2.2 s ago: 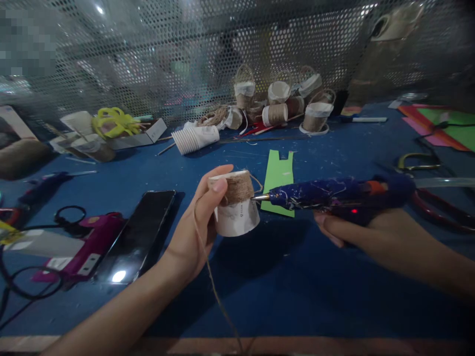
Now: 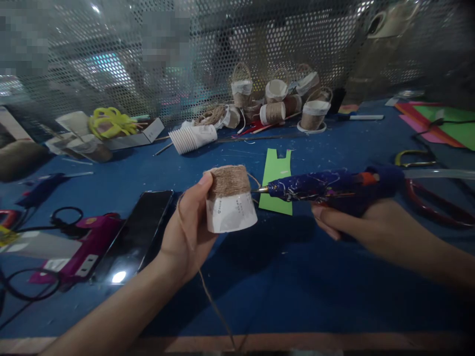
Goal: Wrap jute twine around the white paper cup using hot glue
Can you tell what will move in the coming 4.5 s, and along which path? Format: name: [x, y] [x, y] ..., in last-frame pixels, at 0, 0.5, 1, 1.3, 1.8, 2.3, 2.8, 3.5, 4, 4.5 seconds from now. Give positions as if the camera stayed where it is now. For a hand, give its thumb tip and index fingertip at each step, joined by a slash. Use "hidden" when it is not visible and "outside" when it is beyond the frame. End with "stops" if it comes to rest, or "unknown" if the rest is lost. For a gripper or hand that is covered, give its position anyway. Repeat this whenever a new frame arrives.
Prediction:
twine-wrapped white paper cup: [231, 199] [238, 196] [240, 203] [243, 204] [252, 211] [254, 217] [258, 225] stops
blue hot glue gun: [338, 188] [307, 182] [301, 182] [304, 186] stops
jute twine strand: [206, 287] [242, 269] [253, 284] [256, 288] [305, 257] [305, 258] [304, 271] stops
left hand: [213, 171]/[224, 171] [258, 198]/[239, 173] [267, 226]/[239, 174] [267, 221]/[240, 171] [266, 227]/[254, 185] [278, 233]/[254, 192] [281, 246]/[258, 195] [278, 241]/[255, 194] stops
right hand: [307, 210]/[339, 234] [294, 184]/[301, 215] [305, 183]/[324, 197] [291, 227]/[289, 232] [293, 243]/[301, 284] [285, 237]/[296, 267] [283, 239]/[302, 269] [282, 233]/[312, 262] [282, 226]/[312, 257] [281, 226]/[304, 255]

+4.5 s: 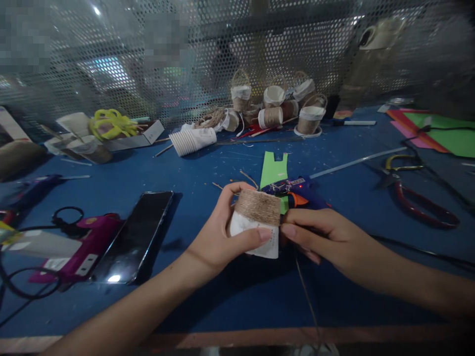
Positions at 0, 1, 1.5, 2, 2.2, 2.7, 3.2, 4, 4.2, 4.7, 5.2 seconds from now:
twine-wrapped white paper cup: [255, 222] [257, 221] [257, 224] [259, 220] [260, 224] [260, 221] [258, 217] [239, 202] [239, 202] [234, 203] [236, 196]
blue hot glue gun: [298, 189] [298, 189] [298, 189] [298, 189] [298, 189] [298, 189] [298, 189] [301, 188] [301, 188] [306, 162] [304, 163]
jute twine strand: [299, 269] [302, 273] [302, 274] [300, 275] [298, 276] [299, 275] [297, 276] [283, 270] [283, 268] [276, 271] [271, 272]
notched green paper piece: [275, 176] [275, 176] [275, 176] [275, 176] [275, 176] [275, 176] [275, 176] [275, 176] [275, 176] [279, 166] [277, 174]
left hand: [275, 238]/[253, 194] [281, 234]/[255, 194] [277, 242]/[257, 196] [274, 233]/[264, 182] [267, 227]/[262, 183] [288, 243]/[252, 173] [281, 238]/[252, 170] [261, 223]/[239, 169] [262, 217]/[235, 167] [250, 216]/[234, 159] [237, 197]/[228, 155]
right hand: [277, 226]/[298, 252] [275, 224]/[291, 249] [274, 226]/[282, 251] [273, 233]/[264, 228] [273, 235]/[257, 224] [272, 230]/[261, 212] [273, 233]/[263, 215] [296, 199]/[324, 201] [298, 196]/[324, 203] [312, 168]/[319, 173] [310, 173]/[320, 176]

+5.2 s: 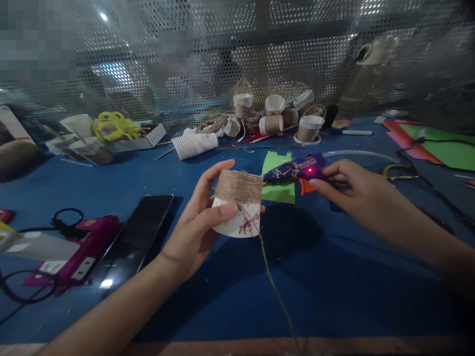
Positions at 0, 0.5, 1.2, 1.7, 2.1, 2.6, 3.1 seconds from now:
twine-wrapped white paper cup: [238, 203] [244, 214] [270, 250] [271, 258] [245, 209] [242, 213] [242, 215]
blue hot glue gun: [304, 171] [309, 169] [301, 179] [303, 179] [314, 169] [314, 169] [323, 180]
jute twine strand: [272, 279] [273, 286] [285, 311] [286, 313] [270, 285] [266, 285] [239, 280]
notched green paper piece: [278, 181] [286, 158] [277, 169] [279, 197] stops
left hand: [240, 204]/[231, 162] [259, 234]/[242, 173] [283, 292]/[284, 210] [287, 300]/[288, 220] [252, 208]/[247, 171] [267, 229]/[244, 193] [239, 182]/[242, 191]
right hand: [310, 181]/[320, 184] [304, 184]/[322, 194] [294, 196]/[307, 207] [295, 195]/[307, 205] [301, 184]/[317, 205] [302, 186]/[323, 206] [296, 201]/[336, 231]

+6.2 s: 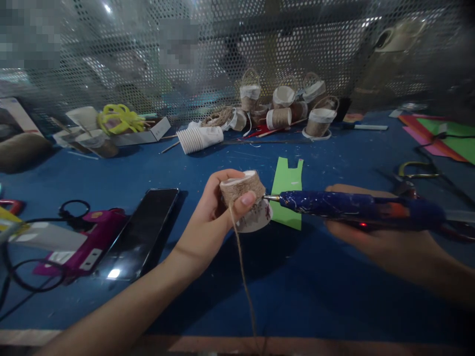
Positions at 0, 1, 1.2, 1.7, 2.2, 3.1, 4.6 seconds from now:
blue hot glue gun: [360, 210] [363, 213] [362, 212] [365, 211] [365, 212] [368, 211] [375, 211]
jute twine strand: [244, 277] [244, 277] [243, 277] [241, 276] [236, 275] [218, 279] [206, 277]
left hand: [257, 189]/[244, 182] [256, 190]/[243, 177] [256, 190]/[241, 175] [254, 190]/[239, 173] [259, 192]/[239, 172] [249, 186]/[241, 166] [241, 176]/[243, 164]
right hand: [321, 215]/[342, 229] [324, 214]/[334, 228] [326, 215]/[347, 232] [323, 212]/[348, 229] [325, 216]/[342, 231] [324, 213]/[347, 230] [328, 214]/[357, 231]

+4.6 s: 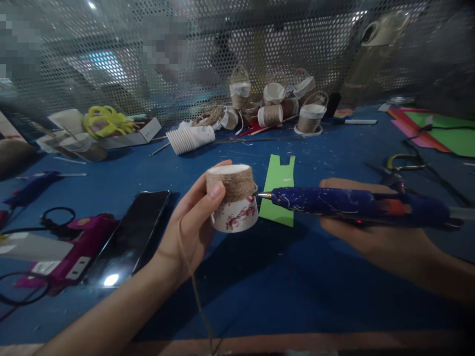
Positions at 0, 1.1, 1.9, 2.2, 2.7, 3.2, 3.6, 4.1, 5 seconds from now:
twine-wrapped white paper cup: [233, 199] [233, 199] [234, 201] [230, 203] [243, 209] [248, 202] [255, 203] [248, 208] [252, 214]
blue hot glue gun: [358, 206] [358, 209] [335, 183] [312, 178] [301, 178] [303, 182] stops
jute twine strand: [194, 281] [197, 281] [190, 283] [188, 283] [215, 286] [231, 290] [231, 291] [301, 272] [299, 272]
left hand: [227, 175]/[231, 164] [231, 178]/[232, 165] [222, 175]/[235, 170] [219, 174]/[228, 158] [269, 239]/[246, 174] [254, 219]/[255, 171] [258, 218]/[265, 177] [260, 225]/[253, 176] [278, 235]/[256, 187]
right hand: [317, 210]/[345, 226] [315, 211]/[339, 227] [300, 199]/[319, 218] [296, 197]/[313, 211] [302, 184]/[323, 193] [276, 272]/[269, 251] [298, 324]/[270, 253] [276, 237]/[276, 249] [277, 229]/[290, 249]

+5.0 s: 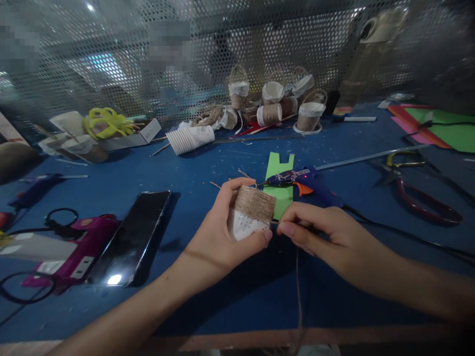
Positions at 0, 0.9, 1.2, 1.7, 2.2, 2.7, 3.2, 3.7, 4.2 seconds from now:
twine-wrapped white paper cup: [252, 213] [255, 218] stops
left hand: [277, 233]/[256, 186] [286, 239]/[259, 188] [286, 242]/[260, 188] [286, 244]/[260, 188] stops

